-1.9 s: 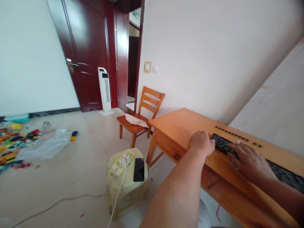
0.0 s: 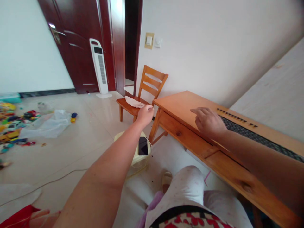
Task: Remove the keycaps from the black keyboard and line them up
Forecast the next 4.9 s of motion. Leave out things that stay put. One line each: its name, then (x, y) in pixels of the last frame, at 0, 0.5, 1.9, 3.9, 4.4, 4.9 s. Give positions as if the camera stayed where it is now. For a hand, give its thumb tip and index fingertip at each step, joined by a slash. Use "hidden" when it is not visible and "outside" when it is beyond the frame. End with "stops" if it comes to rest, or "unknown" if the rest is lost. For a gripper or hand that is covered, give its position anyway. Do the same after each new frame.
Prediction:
pale yellow plastic stool: (138, 155) (138, 155) (132, 148) (113, 152) (111, 154) (110, 152)
left hand: (153, 109)/(154, 108) (120, 129)/(121, 129) (117, 139)/(123, 147) (97, 146)/(101, 150) (97, 141)/(96, 142) (95, 142)/(96, 143)
right hand: (197, 118)/(191, 110) (162, 112)/(159, 104) (144, 141)/(143, 142) (126, 148)/(125, 146) unknown

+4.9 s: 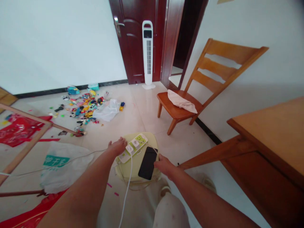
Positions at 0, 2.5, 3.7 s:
pale yellow plastic stool: (138, 161) (190, 209) (190, 209)
black keycap: hidden (166, 152) (159, 151)
left hand: (126, 144)/(128, 144) (137, 137)/(140, 135) (114, 150)/(123, 156)
right hand: (155, 166)/(152, 160) (166, 148)/(167, 148) (159, 151)/(158, 149)

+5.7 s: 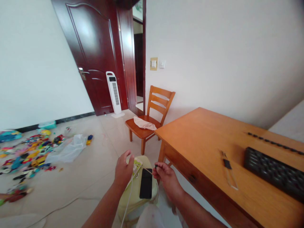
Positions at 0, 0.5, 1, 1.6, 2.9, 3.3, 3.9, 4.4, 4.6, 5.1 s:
black keycap: (156, 166) (182, 175) (255, 196) outside outside outside outside outside outside outside
left hand: (133, 156)/(130, 152) (173, 173)/(177, 165) (227, 182)/(232, 173) (273, 181)/(279, 163) (285, 186)/(292, 166) (287, 185)/(289, 165) outside/(296, 130) (292, 136)/(277, 127) (295, 138)/(281, 130) (295, 137)/(282, 130)
right hand: (157, 167)/(155, 165) (181, 171)/(178, 169) (243, 182)/(237, 182) outside/(303, 193) outside/(297, 188) outside/(297, 188) outside outside outside outside

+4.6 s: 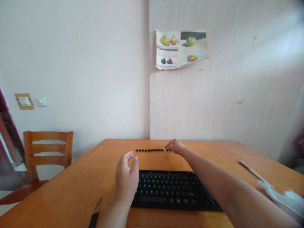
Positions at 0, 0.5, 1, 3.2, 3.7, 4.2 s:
left hand: (136, 158)/(133, 153) (136, 158)/(133, 153) (136, 158)/(133, 154) (137, 159)/(135, 156) (133, 156)/(132, 155) (130, 156)/(132, 159)

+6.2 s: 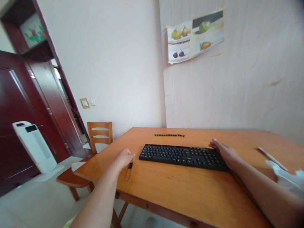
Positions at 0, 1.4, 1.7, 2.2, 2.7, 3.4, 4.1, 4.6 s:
wire keycap puller with black handle: (131, 165) (132, 153) (139, 144) (151, 133) (157, 133) stops
left hand: (135, 155)/(131, 157) (132, 154)/(132, 156) (137, 146)/(138, 148) (152, 134)/(153, 136) (157, 135)/(159, 135) (157, 135)/(158, 136) stops

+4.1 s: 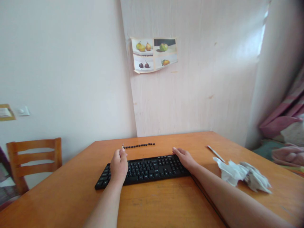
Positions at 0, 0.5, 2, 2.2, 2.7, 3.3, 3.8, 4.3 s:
black keycap: (149, 144) (149, 144) (149, 144) (149, 144) (149, 144) (146, 144) (143, 144) (141, 144)
wire keycap puller with black handle: (122, 150) (121, 150) (107, 148) (107, 147) (109, 148) stops
left hand: (123, 150)/(125, 154) (124, 150)/(124, 154) (110, 146)/(112, 150) (110, 147)/(112, 150) (113, 147)/(114, 149) stops
right hand: (174, 149)/(173, 155) (174, 149)/(173, 155) (164, 144)/(165, 142) (159, 144)/(159, 141) (152, 146)/(151, 143) (151, 147)/(151, 147) (152, 146)/(150, 147) unknown

